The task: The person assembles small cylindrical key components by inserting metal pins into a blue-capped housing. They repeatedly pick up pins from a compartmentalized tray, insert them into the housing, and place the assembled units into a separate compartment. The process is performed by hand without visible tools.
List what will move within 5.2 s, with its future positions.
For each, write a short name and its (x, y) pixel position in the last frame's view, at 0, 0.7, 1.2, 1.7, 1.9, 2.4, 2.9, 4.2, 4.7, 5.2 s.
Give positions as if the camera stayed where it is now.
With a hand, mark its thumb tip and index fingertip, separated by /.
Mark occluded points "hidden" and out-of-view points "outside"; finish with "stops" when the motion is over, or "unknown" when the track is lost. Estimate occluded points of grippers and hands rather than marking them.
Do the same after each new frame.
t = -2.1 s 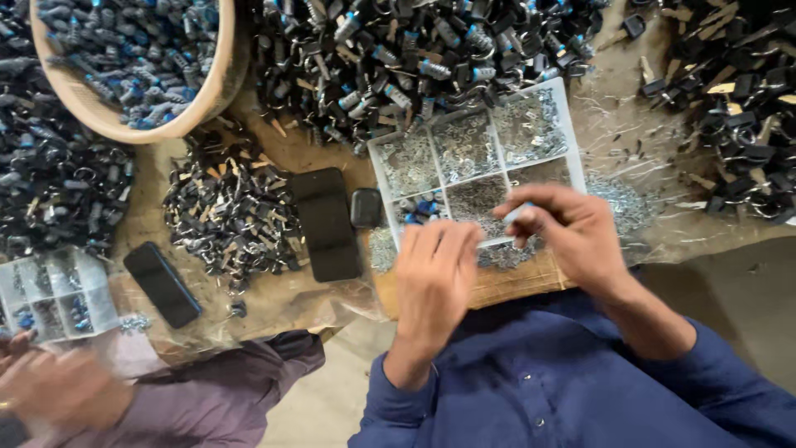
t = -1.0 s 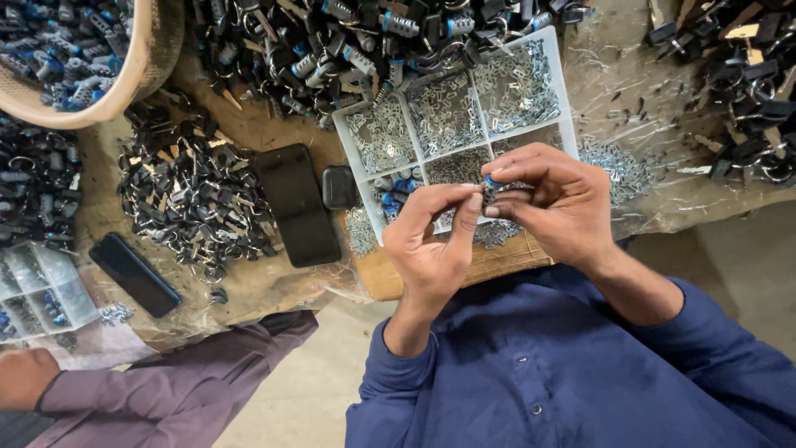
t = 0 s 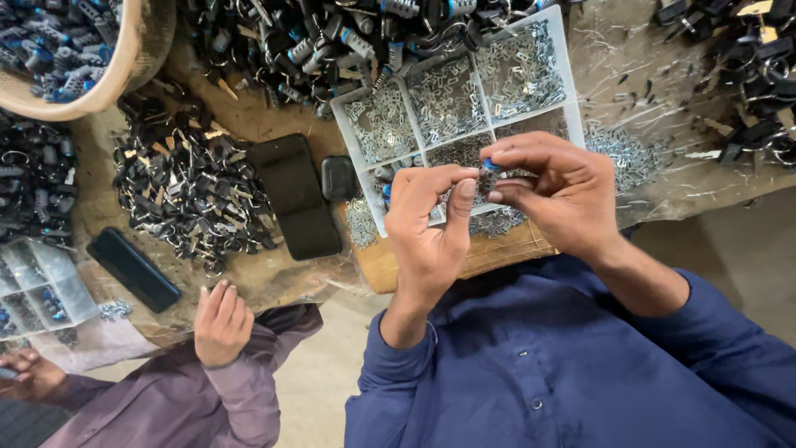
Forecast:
blue-capped lock cylinder: (488, 177) (489, 184) (498, 159) (491, 173) (490, 175) (494, 174) (485, 180) (481, 184) stops
left hand: (472, 185)/(469, 178) (475, 182)/(471, 180) (467, 182)/(461, 177) (463, 183)/(457, 174) (473, 183)/(460, 174) (465, 180)/(462, 169) (471, 190)/(463, 181) (466, 196)/(451, 188) (466, 197)/(455, 192) (465, 202)/(448, 194)
right hand: (497, 190)/(497, 161) (490, 194)/(497, 178) (498, 181)/(499, 139) (497, 190)/(501, 157) (497, 191)/(500, 163) (501, 190)/(503, 161) (493, 191)/(492, 171) (488, 195)/(486, 168) (488, 197)/(486, 181) (485, 197)/(481, 173)

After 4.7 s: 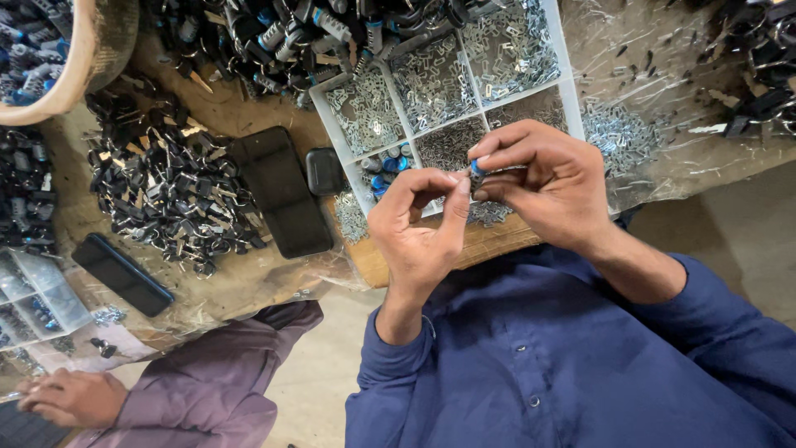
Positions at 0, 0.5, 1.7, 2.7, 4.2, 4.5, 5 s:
blue-capped lock cylinder: (476, 174) (475, 170) (484, 166) (491, 167) (490, 161) (498, 159) (504, 156)
left hand: (463, 184)/(451, 180) (462, 189)/(444, 182) (478, 182)/(467, 172) (471, 172)/(463, 160) (478, 173)/(476, 156) (471, 173)/(468, 164) (483, 172)/(474, 166)
right hand: (487, 182)/(485, 166) (484, 183)/(480, 158) (502, 180)/(494, 155) (498, 181)/(499, 149) (500, 162)/(497, 119) (509, 163)/(509, 115) (514, 160)/(507, 139)

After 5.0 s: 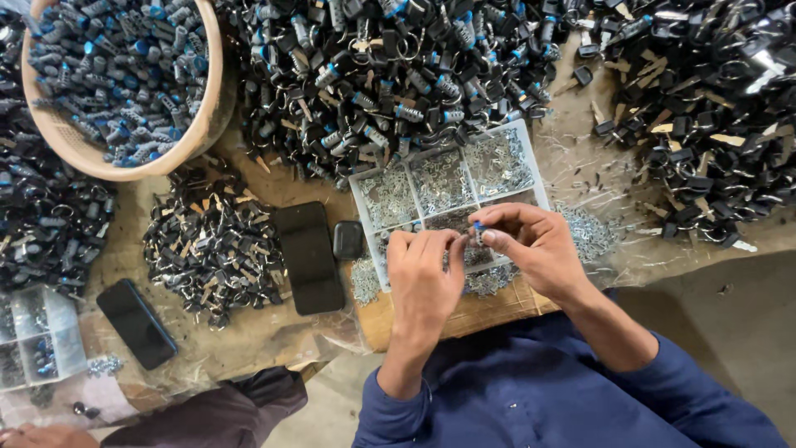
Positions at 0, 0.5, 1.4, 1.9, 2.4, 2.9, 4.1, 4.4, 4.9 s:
blue-capped lock cylinder: (479, 233) (475, 235) (470, 239) (469, 244) (466, 246) (474, 239) stops
left hand: (463, 238)/(457, 234) (461, 245)/(453, 235) (458, 245)/(452, 241) (461, 249)/(454, 247) (458, 253)/(450, 250) (462, 243)/(455, 239) (455, 245)/(451, 241) (458, 246)/(454, 241) (454, 251)/(447, 248)
right hand: (486, 236)/(480, 221) (478, 247)/(473, 218) (474, 252)/(475, 228) (475, 254)/(476, 234) (473, 255)/(471, 239) (480, 252)/(475, 225) (474, 254)/(474, 227) stops

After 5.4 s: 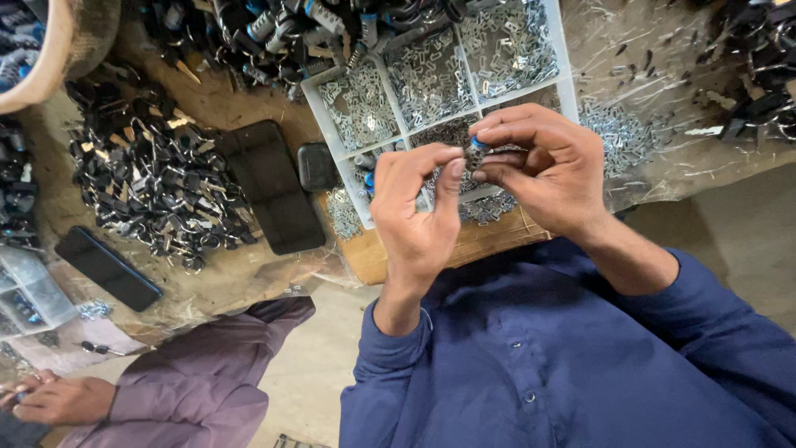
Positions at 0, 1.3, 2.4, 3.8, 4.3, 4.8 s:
blue-capped lock cylinder: (475, 153) (483, 150) (477, 160) (474, 170) (480, 183) (454, 156)
left hand: (461, 163)/(453, 156) (452, 163)/(444, 149) (464, 169)/(446, 167) (462, 179)/(448, 174) (477, 189)/(471, 174) (455, 166)/(452, 152)
right hand: (483, 167)/(485, 138) (488, 166)/(486, 138) (481, 172)/(483, 145) (480, 179)/(492, 165) (488, 191)/(494, 178) (510, 160)/(527, 125)

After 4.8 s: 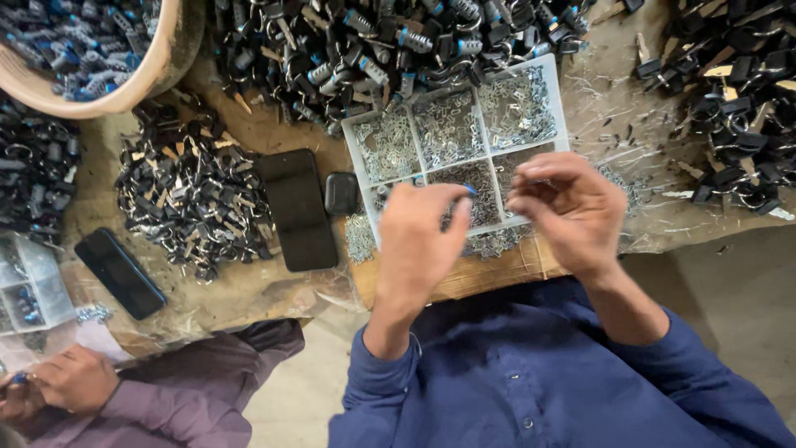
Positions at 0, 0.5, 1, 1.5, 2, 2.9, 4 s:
black earbud case: (341, 193) (334, 193) (318, 224) (438, 270) (435, 266) (433, 343) (303, 231)
left hand: (466, 202)/(464, 190) (338, 209)/(319, 179) (346, 228)/(312, 199) (413, 278)/(398, 261) (409, 298)/(398, 282) (395, 337)/(360, 302) (301, 223)/(286, 212)
right hand: (512, 203)/(527, 174) (523, 223)/(531, 213) (490, 252)/(483, 231) (471, 280)/(455, 254) (472, 278)/(458, 240) (460, 349)/(436, 324) (489, 216)/(477, 197)

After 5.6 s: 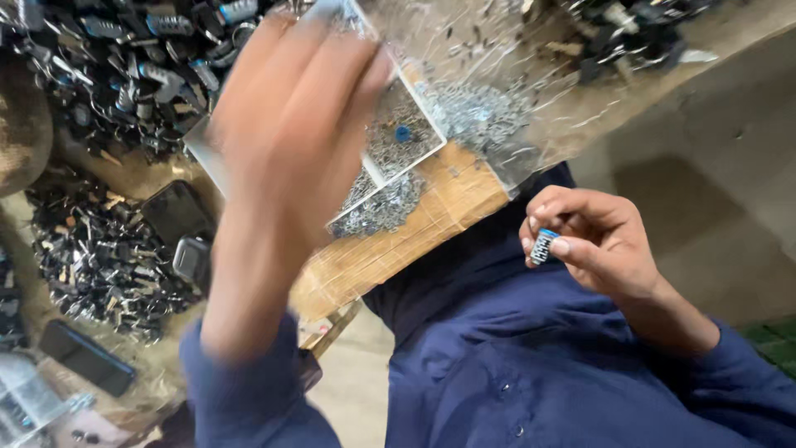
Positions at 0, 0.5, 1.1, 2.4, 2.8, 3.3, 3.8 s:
blue-capped lock cylinder: (544, 246) (521, 226) (435, 261) (389, 311) (432, 284) (461, 280) (456, 266)
left hand: (343, 135)/(343, 110) (463, 242)/(461, 225) (385, 302)/(380, 289) (337, 333)/(334, 327) (429, 294)/(427, 283) (448, 273)/(436, 250) (416, 283)/(411, 275)
right hand: (562, 248)/(549, 222) (574, 224)/(564, 206) (489, 271)/(481, 256) (419, 331)/(404, 307) (457, 304)/(447, 278) (478, 304)/(471, 277) (475, 290)/(469, 261)

